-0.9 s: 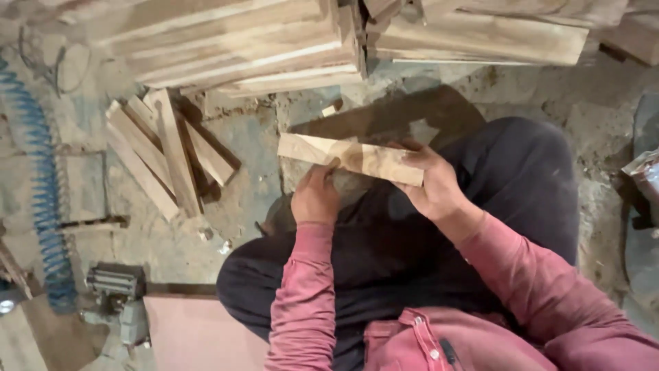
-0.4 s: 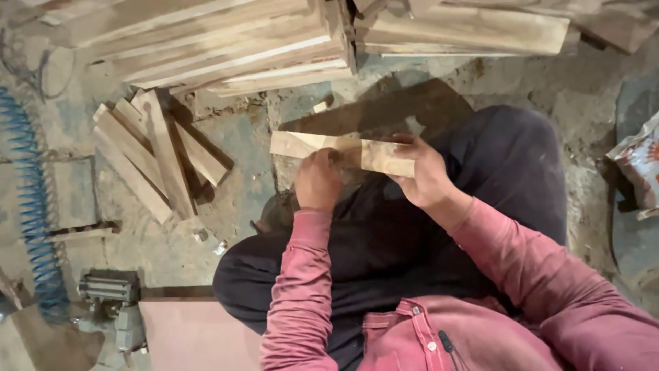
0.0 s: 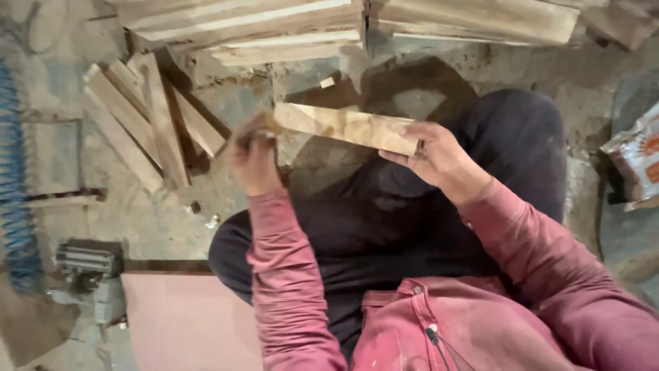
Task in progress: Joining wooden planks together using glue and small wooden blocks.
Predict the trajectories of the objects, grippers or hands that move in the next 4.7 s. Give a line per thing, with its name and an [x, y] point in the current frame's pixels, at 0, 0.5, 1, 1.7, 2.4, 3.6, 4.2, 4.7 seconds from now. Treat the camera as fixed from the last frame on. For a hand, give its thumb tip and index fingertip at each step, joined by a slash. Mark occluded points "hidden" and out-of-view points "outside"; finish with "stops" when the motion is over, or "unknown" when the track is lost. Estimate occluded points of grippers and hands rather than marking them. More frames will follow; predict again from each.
light wooden plank: [346, 127] [342, 128] [341, 122] [342, 134] [340, 129] [340, 131] [348, 142] [488, 159]
small metal glue scraper: [259, 131] [239, 146] [265, 134] [311, 126] [322, 125] [310, 128] [305, 142] [240, 150]
left hand: [260, 131]/[256, 122] [240, 150]/[231, 141] [261, 136]/[257, 133] [313, 128]/[306, 121] [311, 133]/[317, 120] [313, 127]/[309, 115] [315, 142]/[312, 129] [243, 145]/[239, 134]
right hand: [409, 129]/[396, 126] [389, 151]/[390, 98] [402, 132]/[386, 118] [428, 112]/[380, 124] [399, 127]/[384, 121] [383, 143]/[374, 125] [403, 146]/[389, 139] [574, 208]/[551, 177]

